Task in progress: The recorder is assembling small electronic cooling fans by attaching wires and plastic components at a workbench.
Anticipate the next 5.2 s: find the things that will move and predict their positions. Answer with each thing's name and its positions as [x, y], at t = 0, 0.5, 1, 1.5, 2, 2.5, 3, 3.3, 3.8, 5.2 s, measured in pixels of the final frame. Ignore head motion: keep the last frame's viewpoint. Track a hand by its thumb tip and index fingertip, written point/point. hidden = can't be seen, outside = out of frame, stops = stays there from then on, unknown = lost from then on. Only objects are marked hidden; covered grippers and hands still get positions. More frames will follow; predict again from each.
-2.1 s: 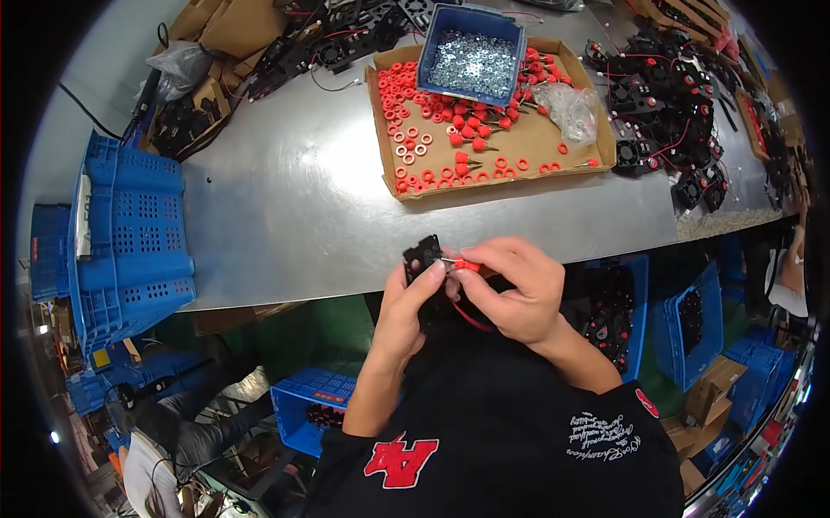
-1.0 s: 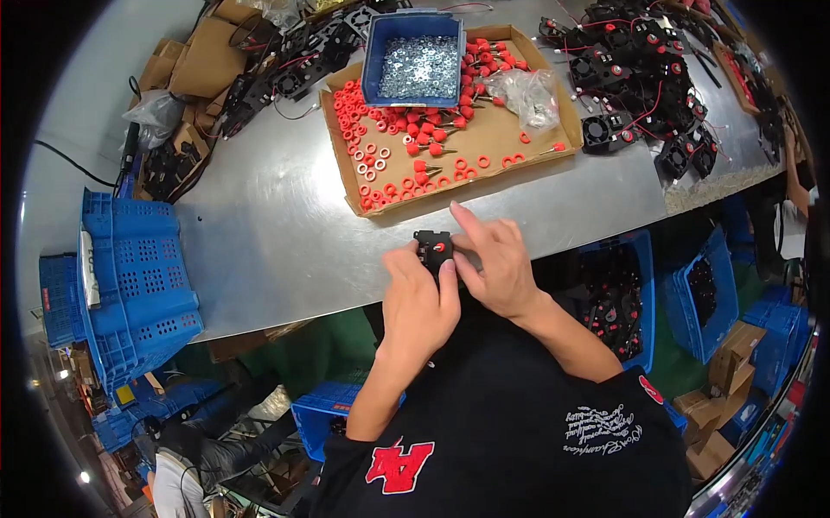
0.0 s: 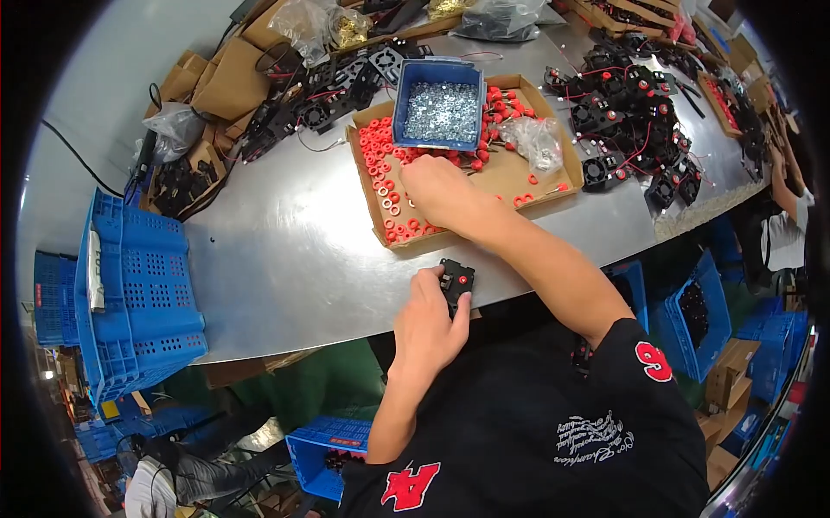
small metal washer: hidden hidden hidden hidden hidden hidden hidden hidden [481, 270] [454, 277]
right hand: [417, 192]/[420, 191] [425, 194]/[427, 188] [470, 267]/[466, 259] [474, 209]/[470, 196] [459, 108]/[462, 111] [459, 115]/[456, 106] [547, 150]/[550, 147] [550, 140]/[552, 137] [492, 261]/[491, 258] [438, 118]/[438, 120]

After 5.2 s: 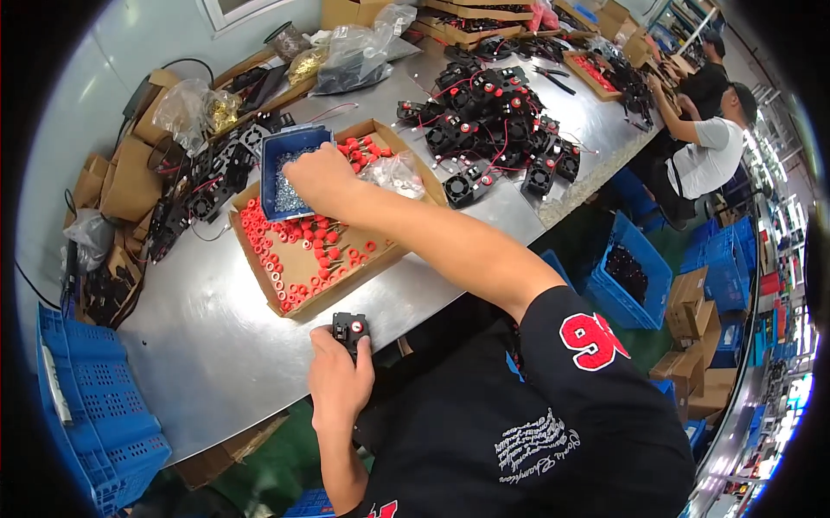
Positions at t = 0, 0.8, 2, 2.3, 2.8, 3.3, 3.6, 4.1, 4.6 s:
black cooling fan assembly with red wire: [349, 332] [360, 328] [362, 323] stops
red terminal post with metal pin: [355, 328] [366, 325] hidden hidden hidden hidden hidden hidden [371, 320]
red plastic ring: [355, 328] [366, 325] [370, 324] stops
left hand: [365, 340]/[333, 333] [373, 338]/[340, 332] [380, 338]/[348, 333] stops
right hand: [305, 184]/[306, 185] [305, 183]/[305, 177] [379, 326]/[365, 319] [380, 322]/[370, 319] [378, 320]/[368, 318] [374, 315]/[375, 313] [370, 316]/[373, 316] [381, 328]/[364, 324] [383, 329]/[368, 331]

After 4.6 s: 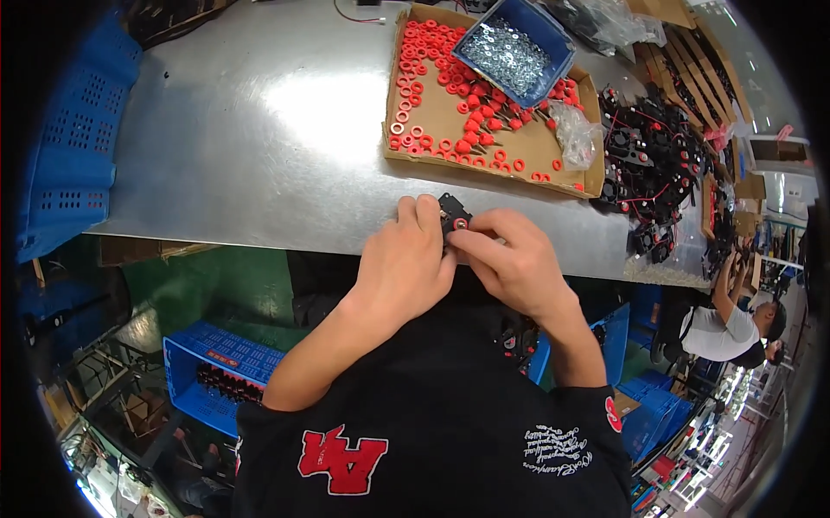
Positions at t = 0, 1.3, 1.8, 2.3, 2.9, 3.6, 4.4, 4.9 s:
black cooling fan assembly with red wire: [453, 218] [451, 223] [449, 222] [448, 222] [450, 221] [448, 220] [448, 221] [524, 242]
left hand: [448, 248]/[428, 215] [453, 251]/[429, 216] [453, 252]/[429, 216] [452, 251]/[430, 217] [454, 251]/[431, 216] [449, 252]/[428, 219] [451, 249]/[427, 216] [495, 304]/[478, 228]
right hand: [474, 244]/[464, 235] [489, 234]/[480, 219] [471, 234]/[464, 220] [479, 241]/[473, 224] [478, 237]/[467, 223] [466, 238]/[475, 227] [486, 231]/[482, 218] [541, 230]/[551, 202]

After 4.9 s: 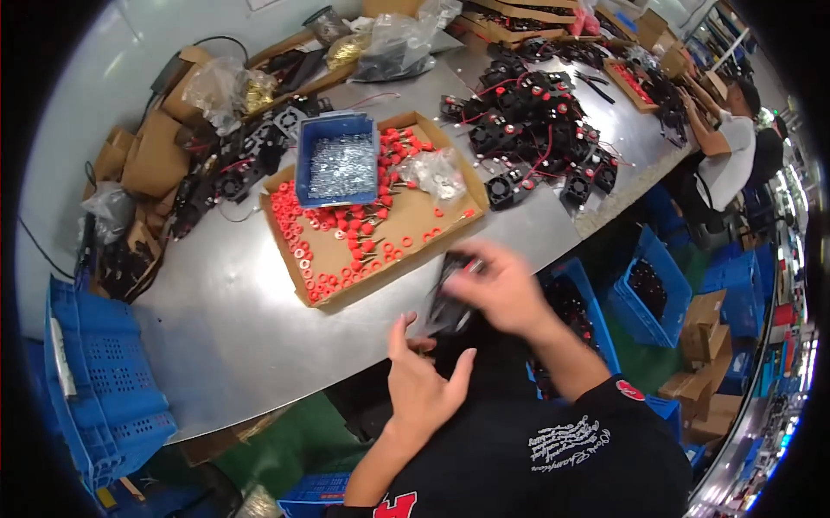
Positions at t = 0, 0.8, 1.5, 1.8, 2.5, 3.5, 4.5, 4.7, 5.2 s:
black cooling fan assembly with red wire: hidden hidden [216, 349] [288, 387] [357, 397] [365, 407] [381, 404] [375, 396] [373, 347]
red terminal post with metal pin: hidden hidden hidden hidden [376, 300] [354, 358] [375, 355] [369, 341] [402, 351]
red plastic ring: hidden hidden hidden hidden hidden hidden [375, 355] [371, 337] [402, 347]
left hand: [466, 354]/[401, 316] [253, 205]/[241, 186] [198, 345]/[217, 329] [257, 375]/[278, 360] [325, 361]/[362, 365] [352, 364]/[360, 346] [357, 350]/[389, 350] [346, 341]/[386, 343] [379, 347]/[378, 330]
right hand: [457, 278]/[455, 246] [545, 214]/[571, 192] [483, 185]/[486, 175] [425, 141]/[428, 137] [384, 300]/[378, 289] [350, 237]/[343, 232] [379, 356]/[365, 347] [385, 340]/[367, 329] [408, 354]/[391, 336]

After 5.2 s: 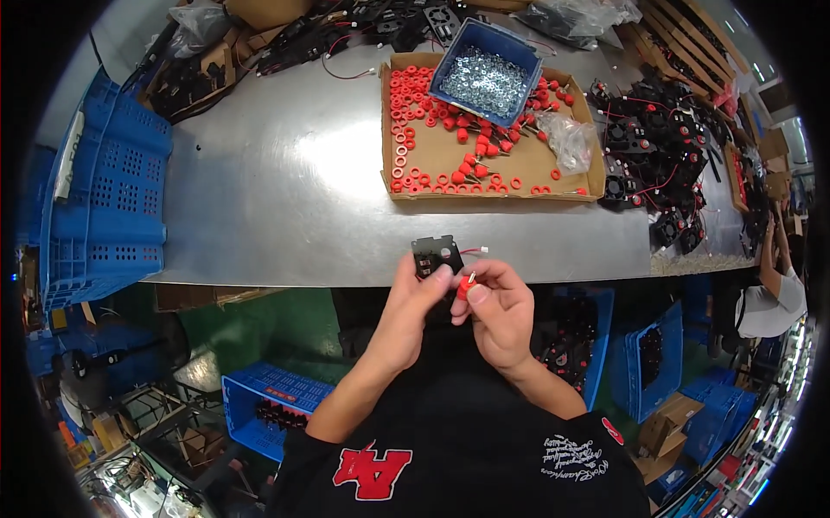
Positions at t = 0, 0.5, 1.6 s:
black cooling fan assembly with red wire: [437, 268] [436, 300] [450, 251]
red terminal post with metal pin: [467, 286] [455, 275] [459, 250]
red plastic ring: [468, 282] [453, 275] hidden
left hand: [447, 271]/[448, 253] [429, 293]/[459, 267] [459, 263]/[435, 237]
right hand: [473, 292]/[461, 266] [461, 287]/[466, 267] [480, 261]/[488, 215]

